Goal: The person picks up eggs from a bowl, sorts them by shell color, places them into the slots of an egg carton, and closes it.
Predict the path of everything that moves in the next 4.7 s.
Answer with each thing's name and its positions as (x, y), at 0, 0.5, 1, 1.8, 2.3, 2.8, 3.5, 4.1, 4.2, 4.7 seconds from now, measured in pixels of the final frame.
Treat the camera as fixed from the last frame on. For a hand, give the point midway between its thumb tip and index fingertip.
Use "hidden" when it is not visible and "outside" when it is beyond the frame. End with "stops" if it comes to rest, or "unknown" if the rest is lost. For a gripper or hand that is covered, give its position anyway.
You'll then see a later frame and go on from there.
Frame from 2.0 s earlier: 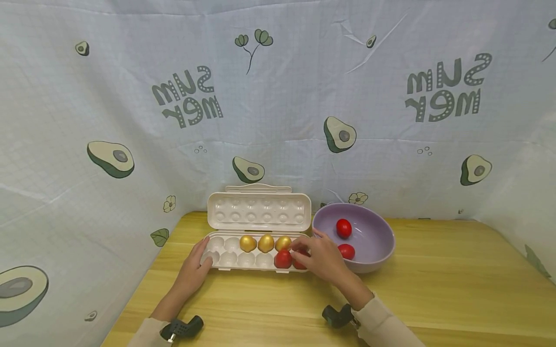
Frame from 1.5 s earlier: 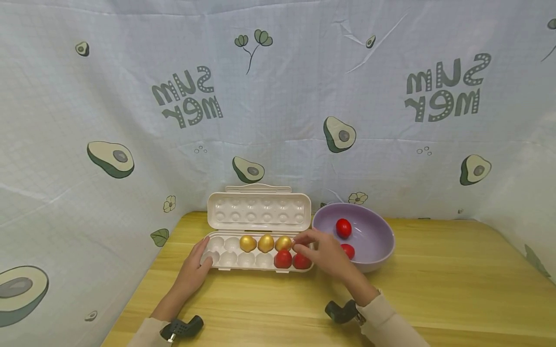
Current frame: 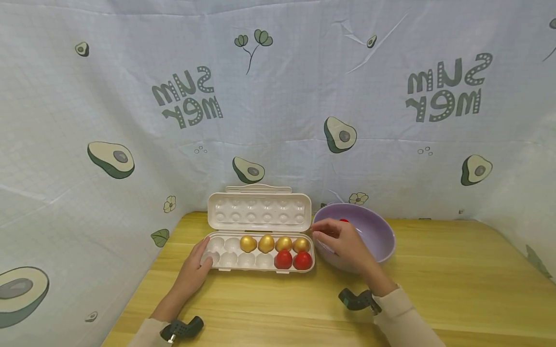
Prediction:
right hand: (324, 234) (332, 233) (343, 232) (354, 233) (354, 235) (353, 237) stops

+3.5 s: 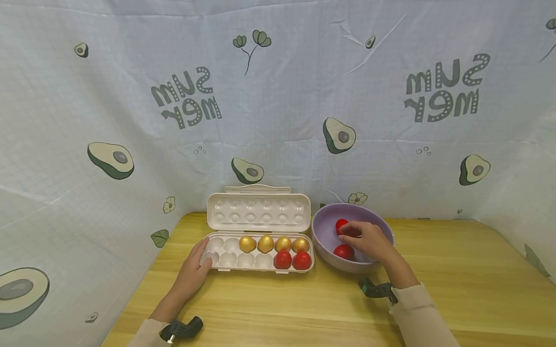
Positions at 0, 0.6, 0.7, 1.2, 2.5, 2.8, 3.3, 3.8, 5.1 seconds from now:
right hand: (351, 237) (350, 239) (350, 239) (349, 240) (348, 247) (347, 248) (346, 249) stops

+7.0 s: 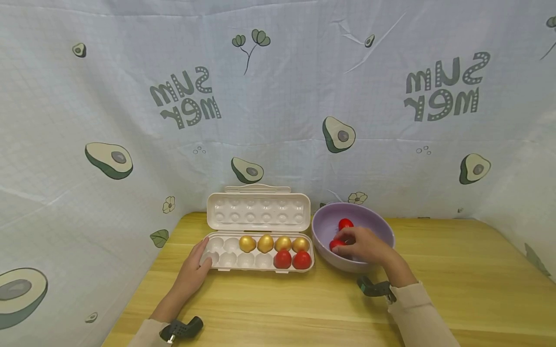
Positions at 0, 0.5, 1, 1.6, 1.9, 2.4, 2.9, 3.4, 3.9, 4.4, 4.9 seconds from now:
red egg: (338, 246) (338, 245) (338, 243) (338, 241) (337, 241) (338, 240) (339, 231) (332, 230) (326, 229) (315, 230) (311, 230)
right hand: (345, 249) (345, 248) (345, 245) (346, 243) (346, 243) (347, 241) (348, 230) (342, 228) (336, 228) (325, 228) (321, 226)

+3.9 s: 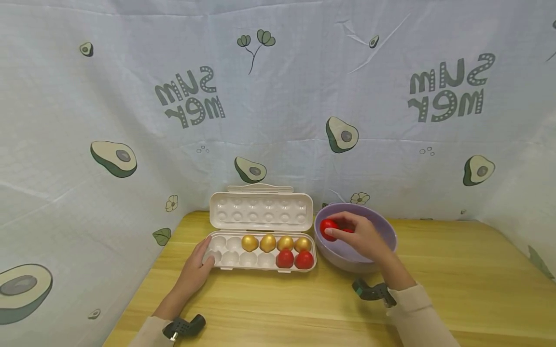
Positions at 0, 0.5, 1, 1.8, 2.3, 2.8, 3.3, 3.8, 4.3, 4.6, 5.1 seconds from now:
red egg: (328, 229) (318, 230) (314, 229) (307, 232) (294, 232) (284, 231) (283, 235) (281, 239) (279, 241) (277, 244) (273, 250)
right hand: (339, 228) (328, 228) (324, 226) (315, 230) (302, 231) (292, 230) (289, 234) (288, 238) (285, 242) (284, 244) (282, 250)

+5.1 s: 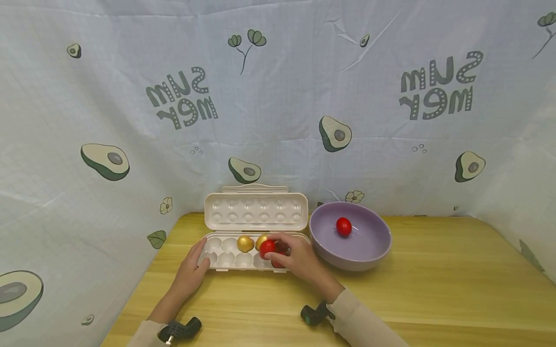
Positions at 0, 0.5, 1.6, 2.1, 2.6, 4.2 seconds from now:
red egg: (268, 250) (267, 251) (261, 258) stops
right hand: (277, 250) (276, 250) (283, 244) (293, 232) (312, 219) (353, 210)

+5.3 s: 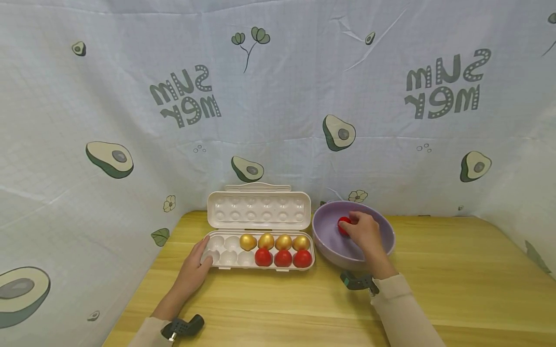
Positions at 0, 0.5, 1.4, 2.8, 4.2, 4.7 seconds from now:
red egg: (345, 227) (340, 227) (331, 232) (326, 237) stops
right hand: (357, 220) (353, 224) (343, 229) (335, 239) stops

